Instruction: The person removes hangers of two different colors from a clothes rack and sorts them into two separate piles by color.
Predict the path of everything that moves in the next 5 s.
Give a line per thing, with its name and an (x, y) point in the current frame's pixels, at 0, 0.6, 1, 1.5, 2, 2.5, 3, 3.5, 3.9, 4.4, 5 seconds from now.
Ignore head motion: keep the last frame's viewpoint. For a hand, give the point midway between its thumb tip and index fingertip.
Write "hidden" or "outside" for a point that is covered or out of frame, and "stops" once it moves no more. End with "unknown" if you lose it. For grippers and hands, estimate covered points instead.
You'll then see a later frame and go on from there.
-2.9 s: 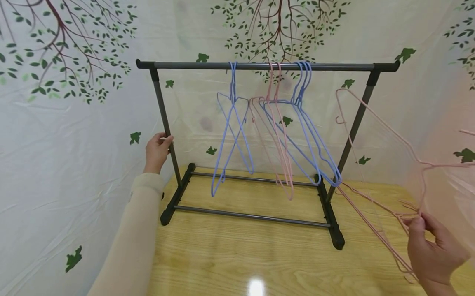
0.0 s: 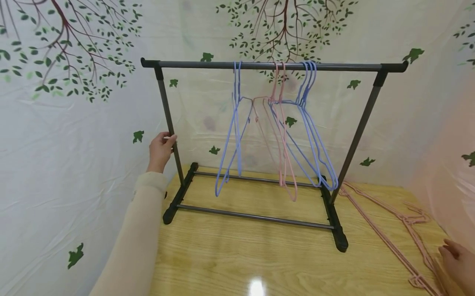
right hand: (444, 244) (429, 224) (409, 198) (388, 156) (346, 122) (287, 125) (279, 135) (284, 135) (283, 132) (284, 140) (284, 156)

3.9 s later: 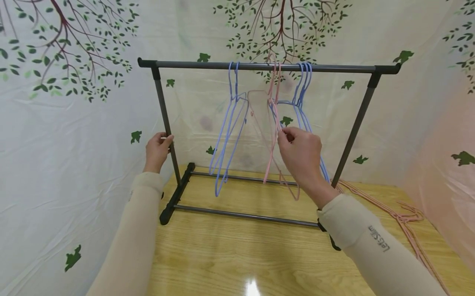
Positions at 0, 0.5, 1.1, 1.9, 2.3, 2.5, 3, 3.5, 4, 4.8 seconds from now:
pink wire hanger: (272, 134) (272, 138) (272, 145) (270, 154) (267, 155) (268, 156) (274, 159) (291, 156) (329, 137) (410, 129)
right hand: (280, 132) (281, 139) (281, 155) (281, 177) (280, 183) (282, 187) (292, 197) (310, 197) (340, 185) (404, 185)

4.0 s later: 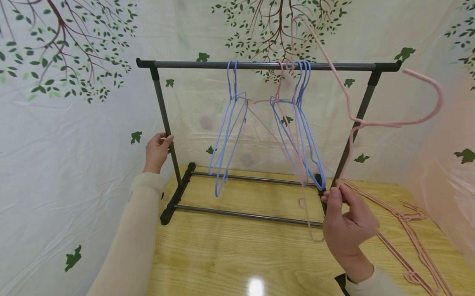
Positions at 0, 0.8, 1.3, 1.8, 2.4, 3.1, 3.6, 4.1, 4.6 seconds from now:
pink wire hanger: (327, 136) (408, 128) (437, 148) (392, 182) (377, 210) (392, 224) (392, 229) (392, 233) (392, 233)
right hand: (338, 184) (403, 184) (426, 188) (404, 203) (394, 227) (415, 232) unknown

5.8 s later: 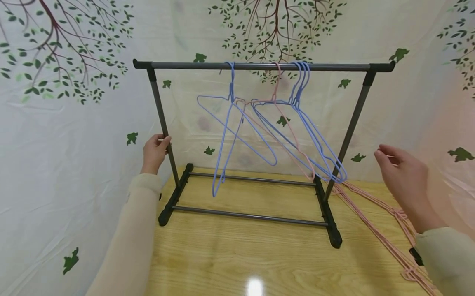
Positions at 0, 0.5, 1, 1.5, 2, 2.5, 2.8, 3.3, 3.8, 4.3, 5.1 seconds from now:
right hand: (378, 149) (349, 130) (318, 120) (291, 127) (293, 134) (291, 137) (291, 137) (293, 134) (295, 132) (298, 130) (306, 148)

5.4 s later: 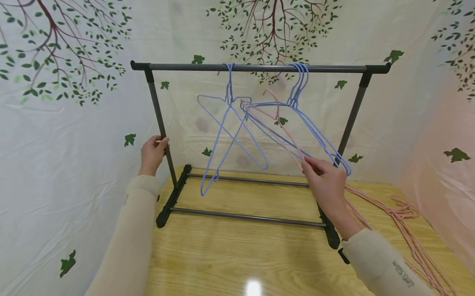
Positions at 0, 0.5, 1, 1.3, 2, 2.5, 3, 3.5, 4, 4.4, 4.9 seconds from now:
pink wire hanger: (282, 142) (290, 146) (303, 143) (310, 139) (342, 127) (379, 116) (425, 117) (427, 147) (395, 191) (384, 214) (390, 229)
right hand: (304, 159) (310, 169) (325, 173) (333, 171) (363, 167) (397, 159) (431, 162) (437, 181) (411, 208) (398, 225) (407, 231)

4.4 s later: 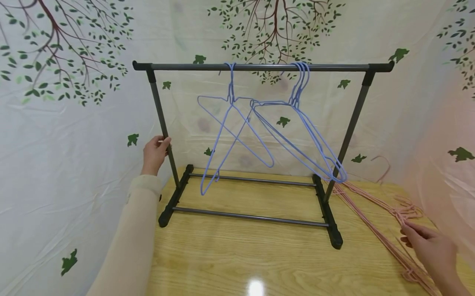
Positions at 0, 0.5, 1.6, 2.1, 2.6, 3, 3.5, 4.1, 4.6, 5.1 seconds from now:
pink wire hanger: (386, 214) (392, 229) (388, 229) (388, 229) hidden hidden hidden hidden hidden hidden
left hand: (170, 137) (170, 137) (170, 137) (170, 137) (167, 135) (166, 126) (188, 118) (212, 118) (225, 130) (223, 128)
right hand: (401, 224) (410, 231) (402, 193) (370, 138) (349, 118) stops

